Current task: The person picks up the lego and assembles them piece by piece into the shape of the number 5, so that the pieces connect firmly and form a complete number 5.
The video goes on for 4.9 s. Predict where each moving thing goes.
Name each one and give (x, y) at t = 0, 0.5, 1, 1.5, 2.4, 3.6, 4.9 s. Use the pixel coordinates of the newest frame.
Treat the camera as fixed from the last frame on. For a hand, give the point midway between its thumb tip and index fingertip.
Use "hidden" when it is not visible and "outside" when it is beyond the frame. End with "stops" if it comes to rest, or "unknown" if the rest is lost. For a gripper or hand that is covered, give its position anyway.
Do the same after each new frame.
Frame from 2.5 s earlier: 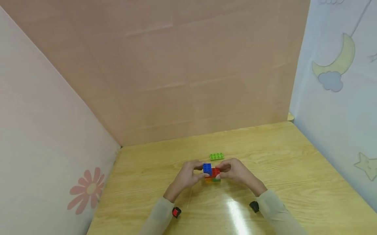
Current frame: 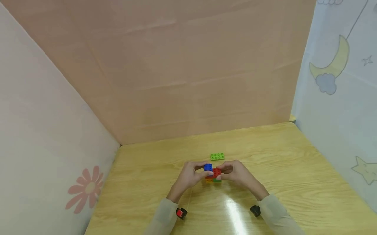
right hand: (220, 175) (220, 175) (220, 176) (222, 171) (225, 156) (220, 157) (220, 154)

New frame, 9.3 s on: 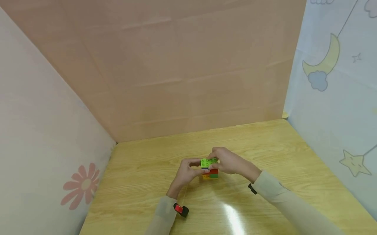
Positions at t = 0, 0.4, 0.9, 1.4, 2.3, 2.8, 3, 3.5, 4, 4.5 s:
right hand: (211, 167) (211, 167) (208, 167) (208, 167) (216, 173) (219, 172) (219, 172) (218, 173) stops

